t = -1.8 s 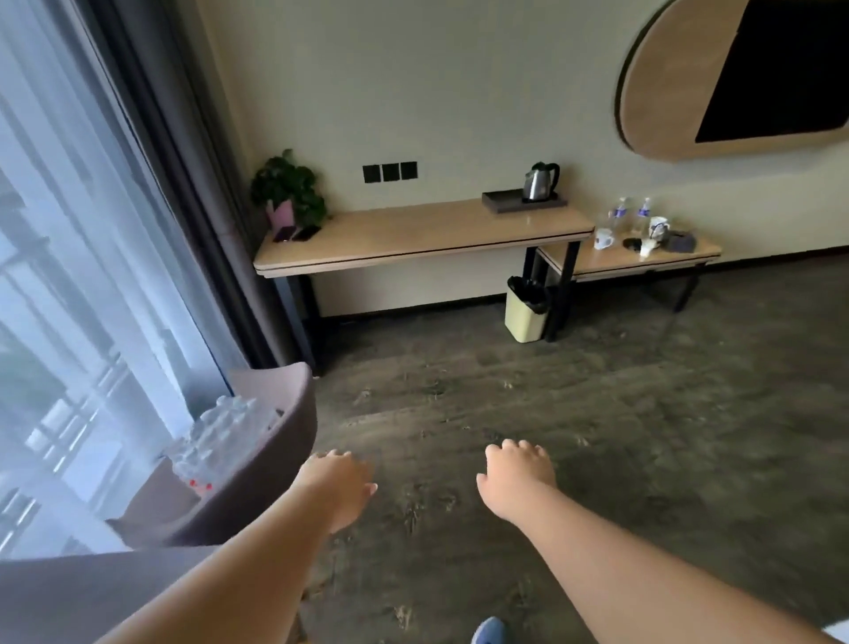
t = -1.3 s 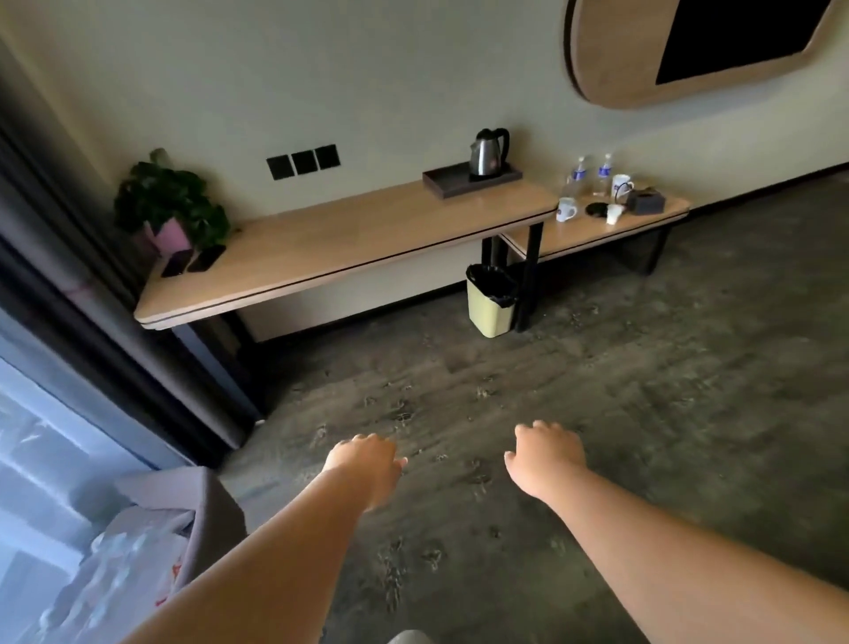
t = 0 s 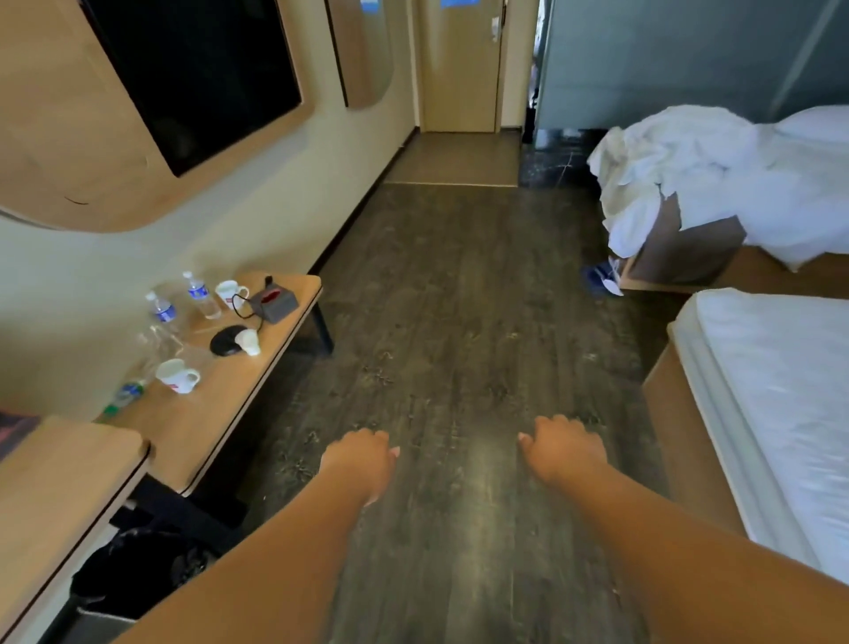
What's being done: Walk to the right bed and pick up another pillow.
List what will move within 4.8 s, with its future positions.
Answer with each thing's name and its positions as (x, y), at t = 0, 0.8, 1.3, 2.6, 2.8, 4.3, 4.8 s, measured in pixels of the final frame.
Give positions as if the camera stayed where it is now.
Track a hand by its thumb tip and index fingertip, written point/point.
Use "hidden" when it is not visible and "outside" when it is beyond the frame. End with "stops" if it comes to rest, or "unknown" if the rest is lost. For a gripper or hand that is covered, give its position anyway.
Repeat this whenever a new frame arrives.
left hand: (395, 447)/(379, 450) (445, 259)/(435, 266) (490, 157)/(481, 164) (561, 10)/(557, 14) (565, 16)/(563, 18) (634, 29)/(636, 32) (676, 35)/(686, 33)
right hand: (523, 431)/(541, 431) (517, 260)/(532, 267) (546, 145)/(555, 150) outside (617, 14)/(626, 13) (672, 26)/(682, 27) (684, 31)/(691, 33)

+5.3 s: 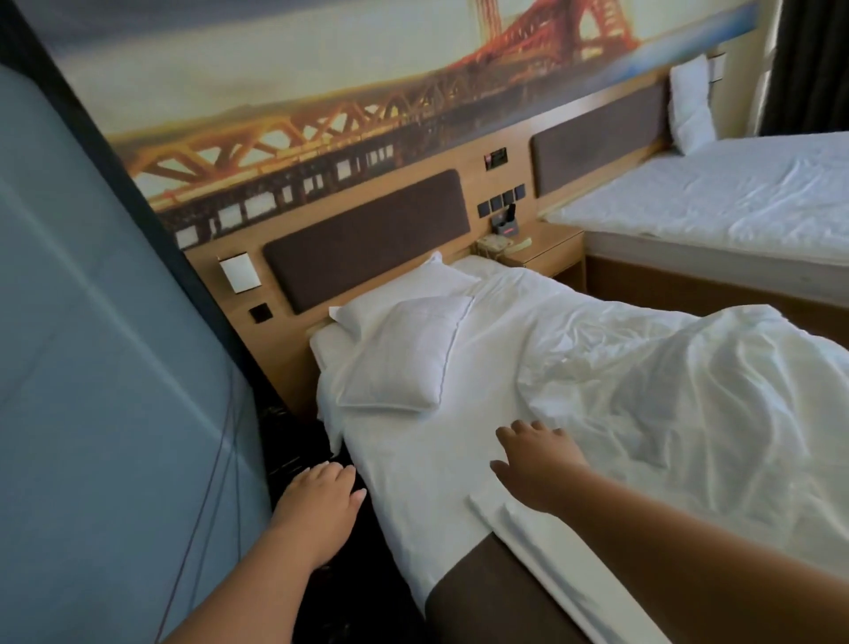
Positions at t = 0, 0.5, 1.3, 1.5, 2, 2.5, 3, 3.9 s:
left hand: (361, 486)/(354, 466) (393, 372)/(389, 383) (365, 337)/(365, 343) (376, 332)/(377, 339) (384, 325)/(386, 333) (333, 314)/(330, 322) (364, 322)/(368, 333) (386, 329)/(396, 340)
right hand: (492, 457)/(503, 441) (440, 356)/(456, 330) (413, 323)/(432, 310) (413, 311)/(431, 299) (399, 309)/(416, 300) (388, 310)/(402, 303) (415, 316)/(417, 327) (434, 325)/(441, 348)

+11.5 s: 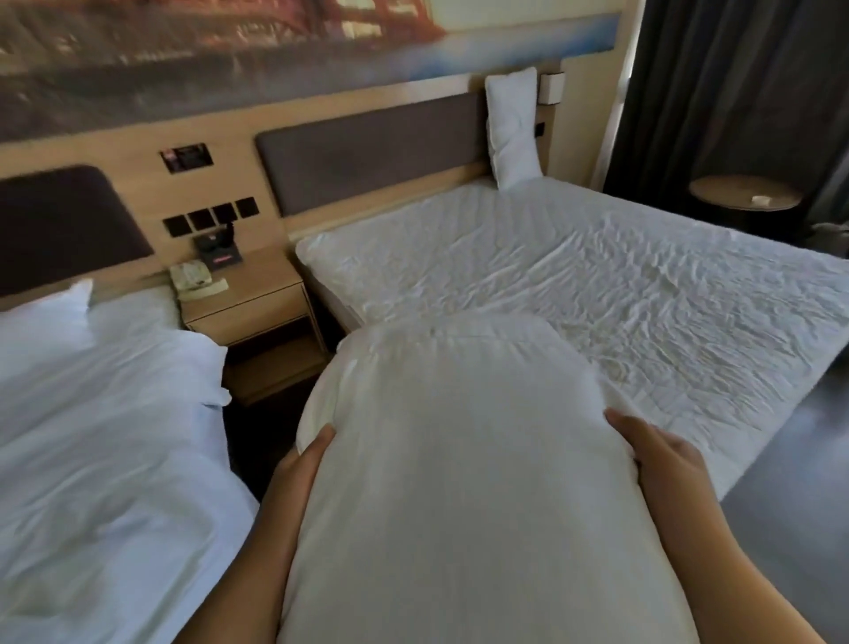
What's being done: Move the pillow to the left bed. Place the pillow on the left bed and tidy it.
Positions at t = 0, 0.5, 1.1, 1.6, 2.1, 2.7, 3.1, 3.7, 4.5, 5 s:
white quilted pillow: (478, 505) (399, 416) (348, 319) (344, 270) (379, 257) (369, 275) (369, 275) (369, 275) (369, 275) (367, 268)
left hand: (333, 422)/(326, 428) (261, 325)/(269, 333) (242, 221)/(242, 233) (258, 179)/(257, 188) (305, 191)/(309, 206) (318, 208)/(324, 210) (318, 206)/(324, 205) (327, 210)/(335, 204) (325, 235)/(342, 223) (321, 249)/(342, 235)
right hand: (607, 414)/(602, 451) (416, 278)/(433, 302) (353, 194)/(365, 216) (346, 159)/(353, 176) (368, 168)/(369, 175) (357, 227)/(367, 229) (362, 220)/(372, 221) (364, 210)/(376, 210) (338, 233)/(357, 227) (347, 256)/(359, 242)

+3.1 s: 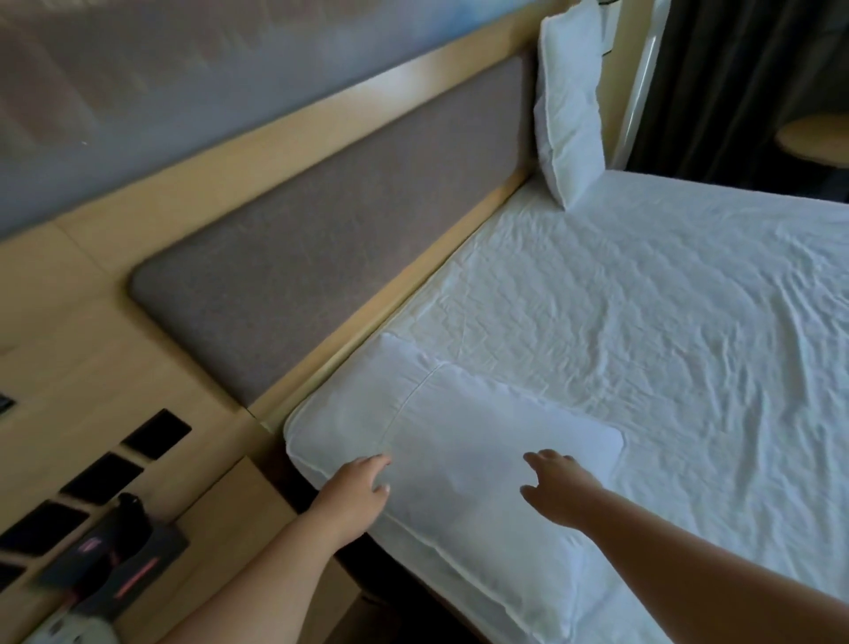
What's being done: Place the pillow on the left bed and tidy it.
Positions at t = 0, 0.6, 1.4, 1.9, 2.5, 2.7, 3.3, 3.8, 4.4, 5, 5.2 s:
white quilted pillow: (458, 471) (458, 471) (458, 471) (453, 463) (444, 435) (445, 422) (467, 422) (478, 429) (481, 429) (470, 432) (452, 417)
left hand: (389, 480)/(390, 452) (412, 473)/(411, 428) (377, 468)/(394, 412) (366, 480)/(400, 435) (396, 419)/(406, 419) (405, 376)/(412, 380) (420, 373)/(430, 373) (425, 383)/(431, 363) (429, 383)/(409, 361) (413, 369)/(413, 363) (414, 346)/(415, 338)
right hand: (524, 483)/(528, 456) (526, 458)/(533, 429) (429, 483)/(455, 436) (452, 510)/(458, 456) (468, 454)/(461, 452) (486, 394)/(479, 397) (527, 390)/(533, 377) (506, 478)/(564, 447) (550, 476)/(625, 513) (595, 510)/(624, 555) (566, 473)/(594, 498)

